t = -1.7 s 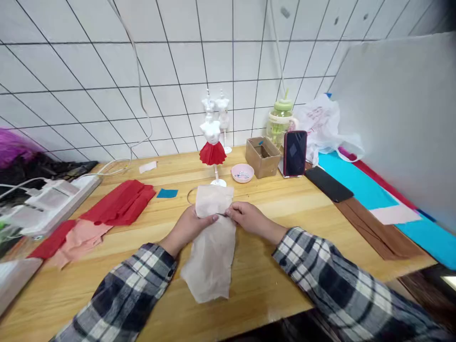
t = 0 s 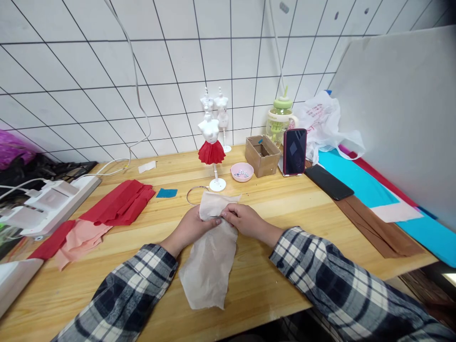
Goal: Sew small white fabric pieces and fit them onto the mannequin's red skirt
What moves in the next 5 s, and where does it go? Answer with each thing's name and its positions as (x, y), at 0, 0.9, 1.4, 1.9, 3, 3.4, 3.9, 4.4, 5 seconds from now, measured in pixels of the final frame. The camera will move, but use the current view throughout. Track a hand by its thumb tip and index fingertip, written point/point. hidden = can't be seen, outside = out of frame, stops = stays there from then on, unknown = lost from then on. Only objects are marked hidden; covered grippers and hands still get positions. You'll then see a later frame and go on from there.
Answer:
large white fabric piece: (211, 253) (213, 249) (212, 249) (212, 246) (213, 250) (214, 250) (214, 253) (215, 258) (213, 265)
small white fabric piece: hidden hidden hidden hidden hidden hidden hidden (223, 197) (233, 189)
left hand: (223, 220)/(222, 212) (219, 215)/(220, 204) (219, 215)/(219, 205) (218, 214)/(216, 204) (219, 217)/(219, 206) (220, 217)/(220, 204) (222, 219)/(222, 205) (224, 222)/(224, 210) (224, 222)/(220, 213)
right hand: (222, 214)/(225, 222) (226, 209)/(230, 218) (226, 208)/(230, 219) (227, 208)/(232, 218) (226, 209)/(232, 219) (226, 208)/(232, 218) (225, 210)/(229, 220) (223, 211)/(229, 221) (226, 207)/(225, 213)

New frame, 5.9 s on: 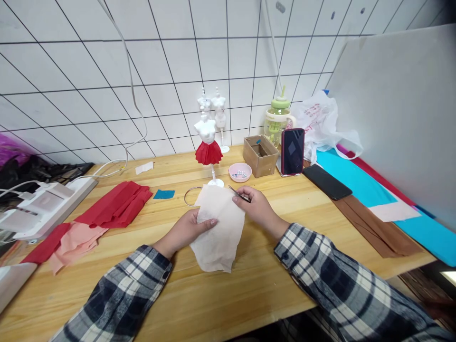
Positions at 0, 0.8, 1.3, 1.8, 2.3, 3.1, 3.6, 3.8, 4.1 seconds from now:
large white fabric piece: (217, 230) (209, 213) (207, 211) (209, 212) (208, 210) (211, 214) stops
small dark thread snips: (240, 195) (237, 201) (239, 202) (236, 204) (241, 201) (233, 207) stops
left hand: (218, 222)/(218, 222) (207, 207)/(207, 207) (206, 205)/(206, 204) (207, 207)/(207, 207) stops
right hand: (232, 198)/(234, 196) (240, 190)/(240, 209) (242, 191)/(242, 209) (239, 193)/(241, 211) (243, 191)/(244, 209) (237, 196)/(239, 214) stops

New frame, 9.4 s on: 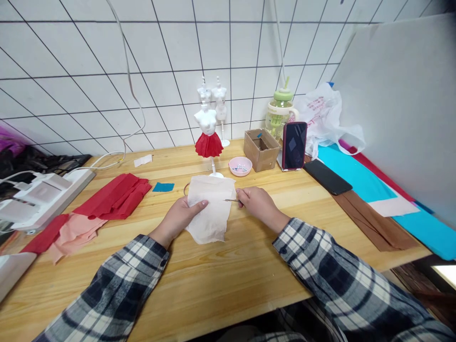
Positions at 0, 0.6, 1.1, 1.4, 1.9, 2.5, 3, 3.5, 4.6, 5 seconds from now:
large white fabric piece: (211, 209) (210, 208) (209, 208) (210, 210) (210, 208) (211, 211) (211, 211) (211, 211) (210, 222) (210, 220)
small dark thread snips: (233, 200) (230, 202) (227, 200) (225, 201) (224, 200) (223, 202) (223, 201) (224, 201) (224, 203) (224, 207)
right hand: (237, 191)/(241, 208) (235, 197)/(235, 211) (231, 195)/(236, 208) (228, 196)/(233, 205) (226, 198)/(235, 206) (225, 199)/(235, 207) (225, 199)/(236, 207) (226, 198)/(233, 208) (225, 198)/(229, 210) (223, 200)/(230, 214)

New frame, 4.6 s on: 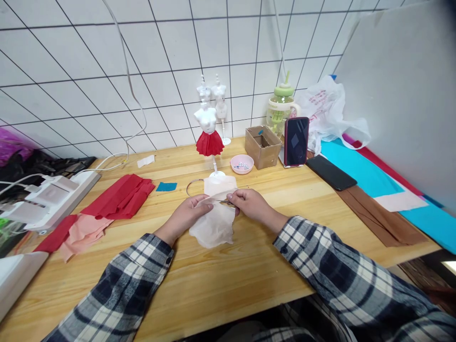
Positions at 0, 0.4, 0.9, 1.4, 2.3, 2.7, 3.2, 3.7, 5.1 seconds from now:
left hand: (216, 205)/(217, 203) (208, 194)/(215, 206) (216, 205)/(216, 199) (216, 209)/(217, 201) (216, 206)/(215, 199) (215, 206)/(215, 201) (216, 207)/(215, 201) (217, 208)/(216, 201) (220, 210)/(220, 202)
right hand: (227, 196)/(231, 207) (225, 198)/(232, 212) (227, 198)/(233, 205) (225, 201)/(235, 211) (225, 200)/(239, 213) (225, 202)/(238, 211) (225, 203)/(237, 211) (223, 202)/(237, 211) (220, 205)/(228, 214)

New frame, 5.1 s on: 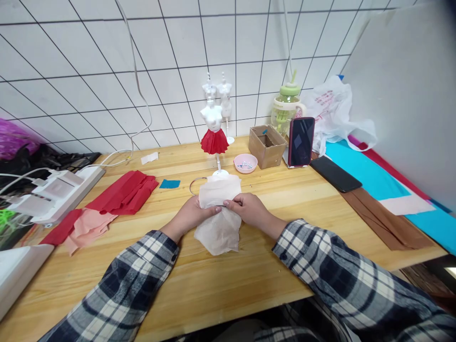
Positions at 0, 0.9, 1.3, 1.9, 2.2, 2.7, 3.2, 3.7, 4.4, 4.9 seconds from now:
left hand: (223, 208)/(223, 200) (221, 212)/(222, 201) (226, 214)/(226, 205) (213, 193)/(220, 199) (219, 205)/(222, 197) (216, 206)/(222, 198) (220, 211)/(224, 200) (213, 198)/(220, 202) (214, 199)/(220, 206) (214, 199)/(216, 194)
right hand: (223, 203)/(231, 213) (223, 204)/(229, 211) (220, 207)/(232, 215) (228, 196)/(229, 205) (229, 195)/(234, 210) (227, 202)/(226, 206) (225, 203)/(224, 209) (224, 204)/(222, 206) (223, 207)/(221, 211) (226, 202)/(224, 207)

